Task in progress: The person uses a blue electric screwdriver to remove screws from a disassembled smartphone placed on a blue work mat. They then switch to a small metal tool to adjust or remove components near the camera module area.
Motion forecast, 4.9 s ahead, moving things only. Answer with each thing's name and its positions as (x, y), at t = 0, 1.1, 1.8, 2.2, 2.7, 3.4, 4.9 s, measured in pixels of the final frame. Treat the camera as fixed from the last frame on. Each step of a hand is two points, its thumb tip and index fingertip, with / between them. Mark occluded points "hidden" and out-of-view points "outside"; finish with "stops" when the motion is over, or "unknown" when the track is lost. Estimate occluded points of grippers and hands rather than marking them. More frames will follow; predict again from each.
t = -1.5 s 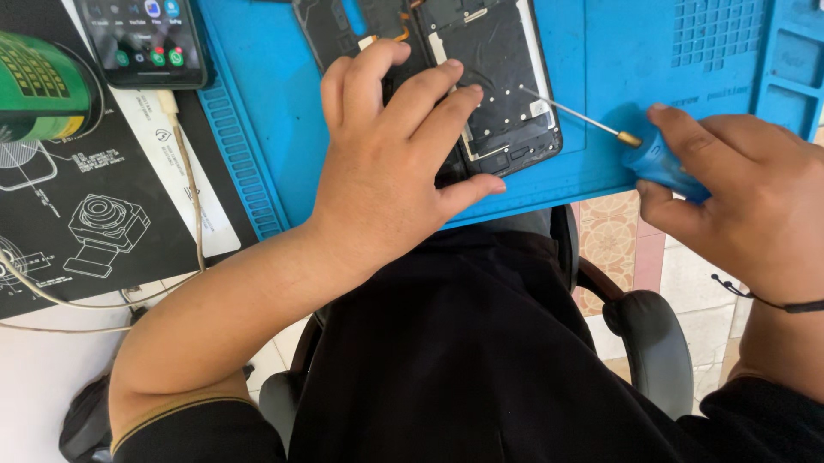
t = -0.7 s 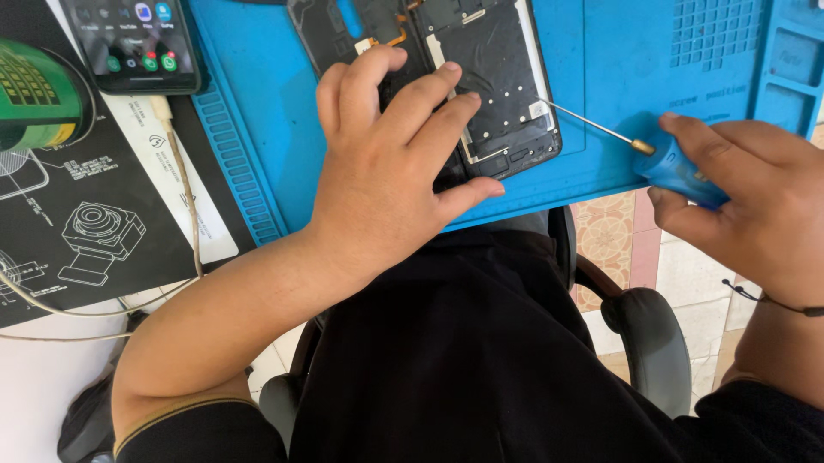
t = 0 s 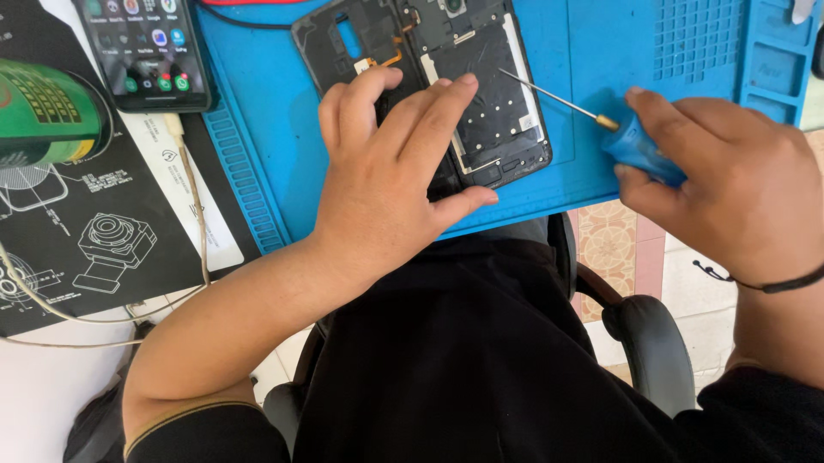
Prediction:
blue electric screwdriver: (637, 147) (645, 145) (634, 133) (620, 130) (622, 124) (606, 139) (612, 123)
left hand: (492, 201)/(470, 84) (492, 202)/(458, 77) (492, 198)/(460, 78) (491, 200)/(457, 81) (491, 200)/(457, 81) (491, 202)/(444, 63) (489, 200)/(430, 59)
right hand: (629, 165)/(636, 91) (634, 163)/(635, 91) (622, 157)/(635, 77) (610, 150)/(615, 71) (611, 146)/(625, 63) (600, 163)/(597, 82) (609, 148)/(611, 70)

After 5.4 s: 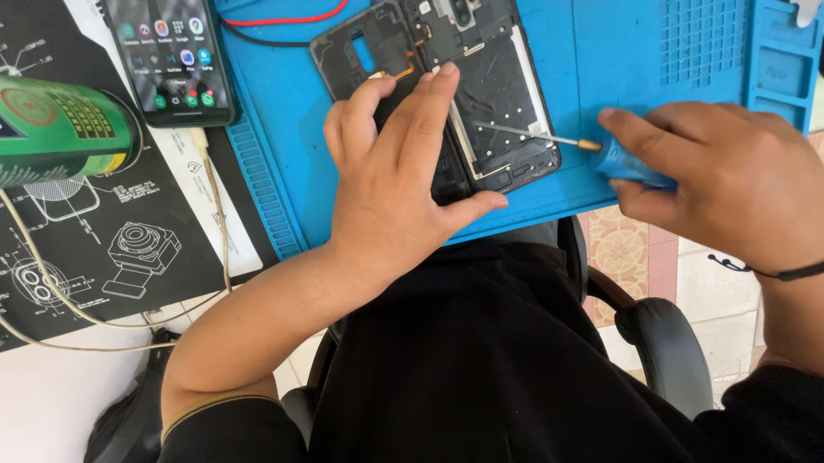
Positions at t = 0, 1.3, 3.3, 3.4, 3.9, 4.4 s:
blue electric screwdriver: (628, 162) (630, 201) (701, 175) (702, 175) (706, 162) (704, 156)
left hand: (499, 203)/(450, 75) (500, 203)/(453, 91) (509, 75)/(489, 17) (482, 184)/(468, 105) (579, 257)/(576, 149) (548, 260)/(545, 163)
right hand: (627, 179)/(608, 116) (623, 219)/(622, 156) (682, 201)/(703, 125) (680, 199)/(699, 126) (681, 190)/(709, 115) (676, 183)/(711, 111)

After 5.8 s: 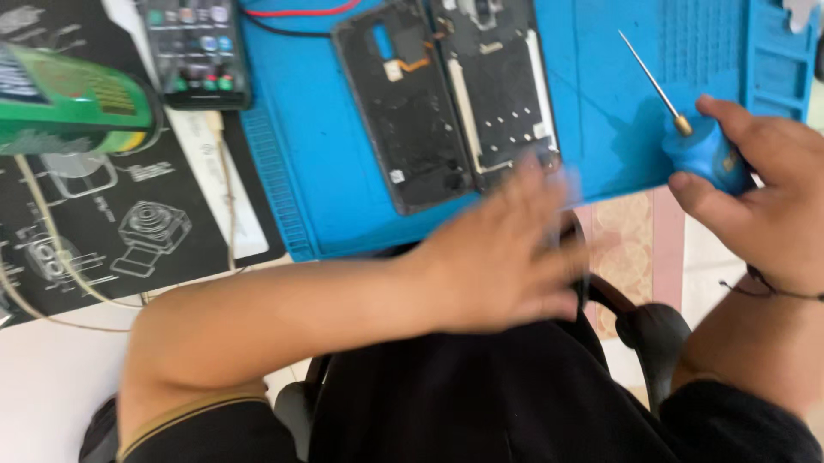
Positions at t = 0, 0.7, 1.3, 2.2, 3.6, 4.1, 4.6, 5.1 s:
blue electric screwdriver: (702, 150) (702, 155) (705, 151) (701, 148) (518, 279) (503, 278) (496, 267) (490, 258)
left hand: (581, 307)/(629, 218) (522, 307)/(570, 242) (539, 315)/(569, 262) (625, 218)/(658, 87) (427, 207)/(406, 140) (436, 200)/(371, 112) (424, 199)/(361, 118) (426, 198)/(364, 117)
right hand: (675, 179)/(709, 112) (676, 180)/(709, 112) (678, 180)/(712, 111) (678, 179)/(706, 111) (510, 293)/(518, 272) (494, 290)/(514, 275) (484, 279)/(509, 264) (476, 269)/(501, 244)

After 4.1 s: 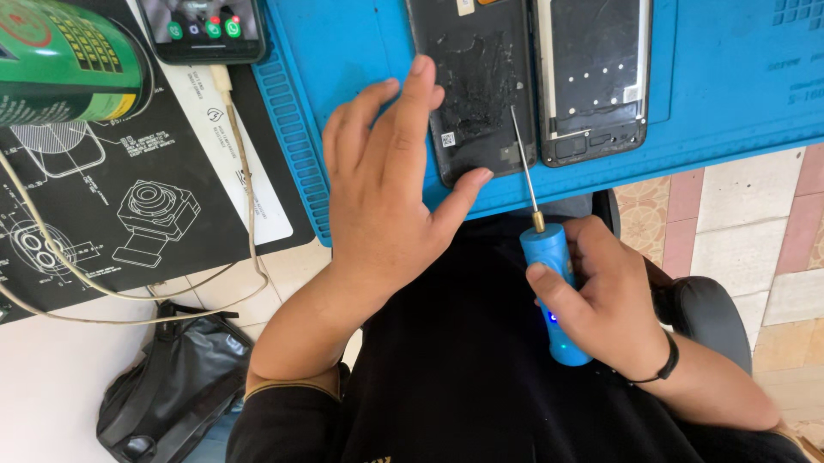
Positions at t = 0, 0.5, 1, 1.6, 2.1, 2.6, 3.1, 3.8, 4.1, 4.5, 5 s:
blue electric screwdriver: (546, 255) (540, 244) (534, 234) (523, 239) (512, 241) (510, 240) (504, 242) (513, 229) (504, 226) (496, 224) (497, 215)
left hand: (484, 172)/(423, 64) (468, 170)/(409, 72) (471, 169)/(412, 71) (452, 174)/(405, 72) (455, 169)/(392, 64) (453, 168)/(391, 67) (452, 168)/(393, 66) (452, 170)/(389, 65) (452, 170)/(393, 64) (449, 169)/(383, 60) (448, 170)/(380, 57)
right hand: (537, 268)/(557, 250) (527, 257)/(554, 240) (519, 247)/(547, 218) (506, 254)/(540, 229) (497, 258)/(529, 227) (496, 258)/(527, 227) (488, 259)/(520, 226) (496, 246)/(532, 220) (485, 244)/(523, 215) (478, 245)/(515, 207) (476, 234)/(521, 205)

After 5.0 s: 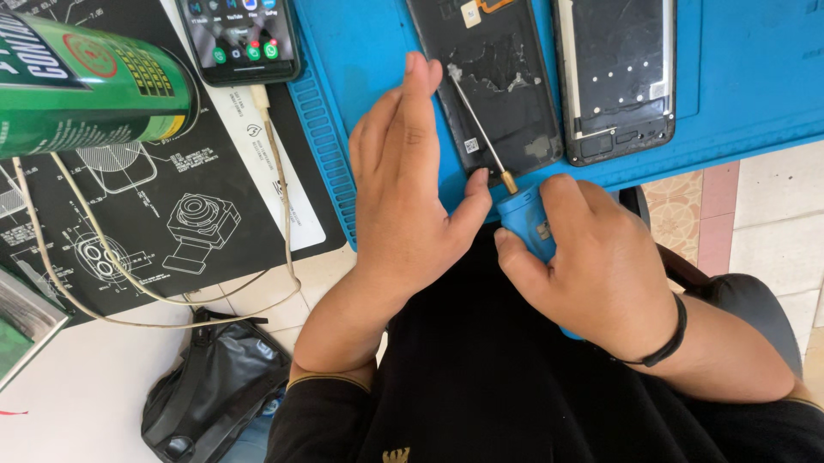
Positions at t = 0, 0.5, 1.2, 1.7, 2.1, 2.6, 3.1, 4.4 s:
blue electric screwdriver: (525, 216) (522, 209) (542, 202) (572, 207) (652, 207) (698, 194) (753, 112) (710, 167)
black phone back cover: (484, 64) (482, 63) (483, 63) (494, 50) (503, 48) stops
left hand: (474, 173)/(409, 68) (474, 173)/(407, 69) (478, 178)/(406, 67) (485, 154)/(402, 58) (546, 197)/(544, 179) (547, 189)/(545, 180) outside (632, 167)/(651, 112)
right hand: (504, 236)/(549, 205) (500, 231)/(547, 202) (520, 223)/(565, 193) (557, 229)/(587, 180) (642, 250)/(644, 173) (702, 232)/(692, 161) (741, 149)/(772, 72) (706, 202)/(705, 136)

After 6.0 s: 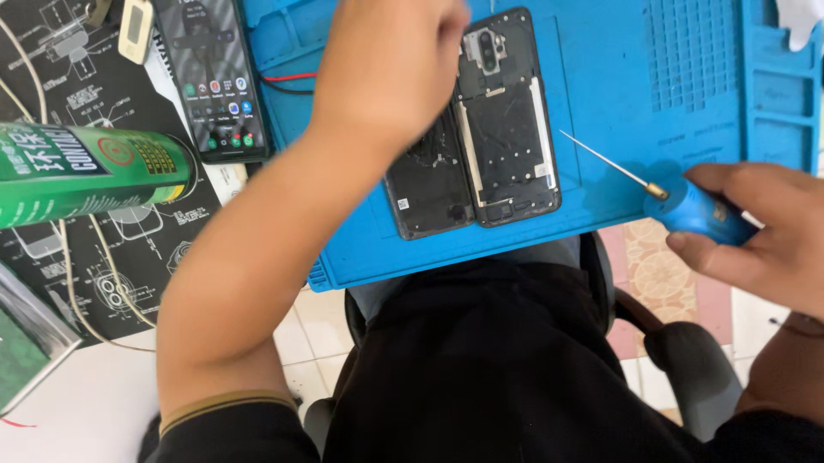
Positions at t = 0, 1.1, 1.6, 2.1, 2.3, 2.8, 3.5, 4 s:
blue electric screwdriver: (689, 210) (690, 207) (687, 204) (691, 204) (654, 250) (530, 277) (504, 275) (515, 279)
black phone back cover: (420, 148) (420, 148) (420, 148) (420, 148) (420, 148) (411, 143) (412, 146) (405, 156)
right hand: (672, 240)/(691, 180) (681, 237)/(696, 185) (677, 233)/(690, 182) (680, 236)/(694, 186) (651, 281)/(632, 238) (529, 288)/(525, 259) (486, 287)/(515, 253) (493, 286)/(527, 270)

